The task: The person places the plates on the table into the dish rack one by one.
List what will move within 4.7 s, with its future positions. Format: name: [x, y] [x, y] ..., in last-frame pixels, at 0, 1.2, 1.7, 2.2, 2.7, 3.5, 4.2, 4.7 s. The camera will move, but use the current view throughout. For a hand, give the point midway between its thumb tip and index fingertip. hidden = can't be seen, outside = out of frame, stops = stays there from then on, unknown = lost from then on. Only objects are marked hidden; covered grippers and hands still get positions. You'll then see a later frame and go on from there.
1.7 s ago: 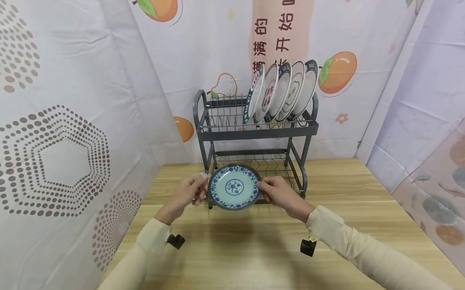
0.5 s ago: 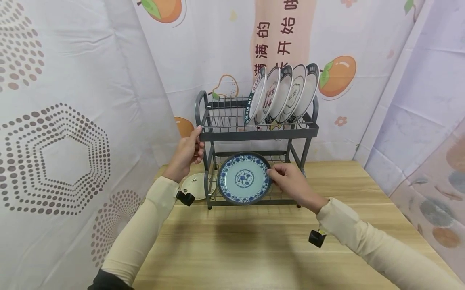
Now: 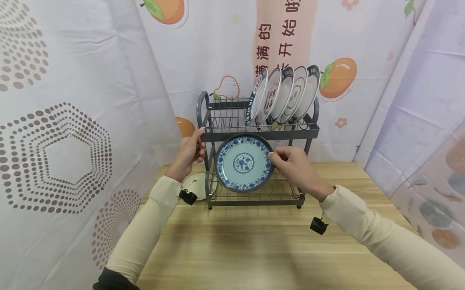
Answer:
blue floral patterned plate: [244, 163] [247, 103] [247, 90] [247, 90] [242, 91] [244, 92] [246, 101] [246, 101]
right hand: [273, 161] [275, 103] [265, 87] [256, 86] [242, 96] [242, 109] [254, 117] [281, 126]

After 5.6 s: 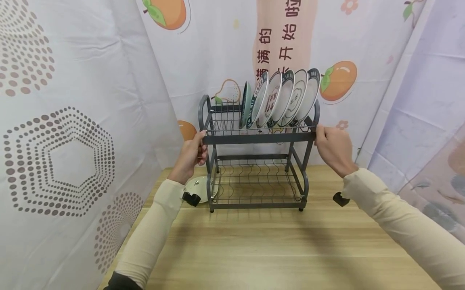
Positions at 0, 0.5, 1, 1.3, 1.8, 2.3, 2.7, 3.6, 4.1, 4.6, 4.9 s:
cream plate with small cartoon prints: [200, 188] [200, 188] [200, 188] [200, 188] [200, 188] [200, 188] [201, 189] [198, 190] [193, 190] [186, 187] [180, 185]
left hand: [201, 140] [201, 140] [198, 141] [191, 157] [183, 187] [180, 195] [181, 201] [182, 202] [177, 199] [169, 197] [164, 196]

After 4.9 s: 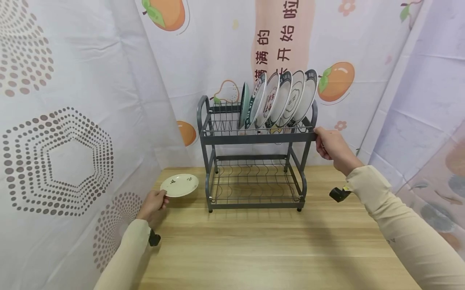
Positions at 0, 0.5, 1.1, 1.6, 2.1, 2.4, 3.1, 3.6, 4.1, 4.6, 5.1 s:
cream plate with small cartoon prints: [179, 185] [178, 182] [179, 182] [184, 186] [190, 189] [196, 191] [213, 193] [226, 195] [235, 195] [237, 196] [243, 196]
left hand: [163, 196] [160, 195] [158, 194] [162, 197] [168, 201] [173, 202] [189, 202] [201, 201] [210, 200] [214, 201] [219, 201]
right hand: [317, 137] [317, 137] [317, 136] [317, 137] [317, 138] [317, 138] [317, 136] [317, 138] [284, 178] [263, 201] [262, 201]

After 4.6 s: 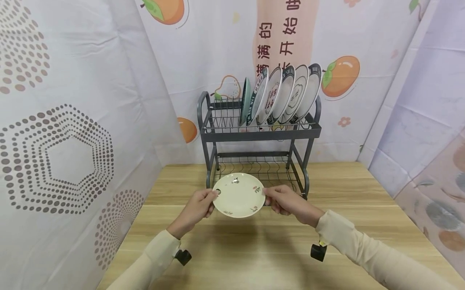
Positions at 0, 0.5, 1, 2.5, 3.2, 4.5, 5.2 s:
cream plate with small cartoon prints: [238, 195] [244, 194] [247, 193] [250, 172] [247, 147] [243, 93] [235, 88]
left hand: [215, 199] [220, 200] [210, 184] [200, 137] stops
right hand: [264, 200] [263, 200] [267, 196] [272, 171] [271, 144] [266, 91] [246, 82]

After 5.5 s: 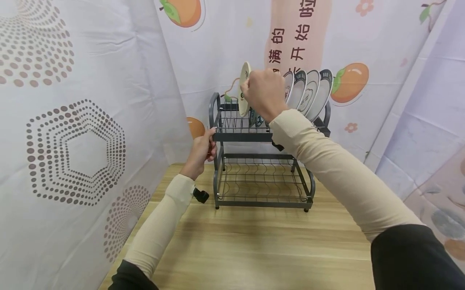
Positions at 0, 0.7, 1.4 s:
cream plate with small cartoon prints: [244, 89] [245, 101] [249, 103]
right hand: [249, 84] [246, 98] [248, 102]

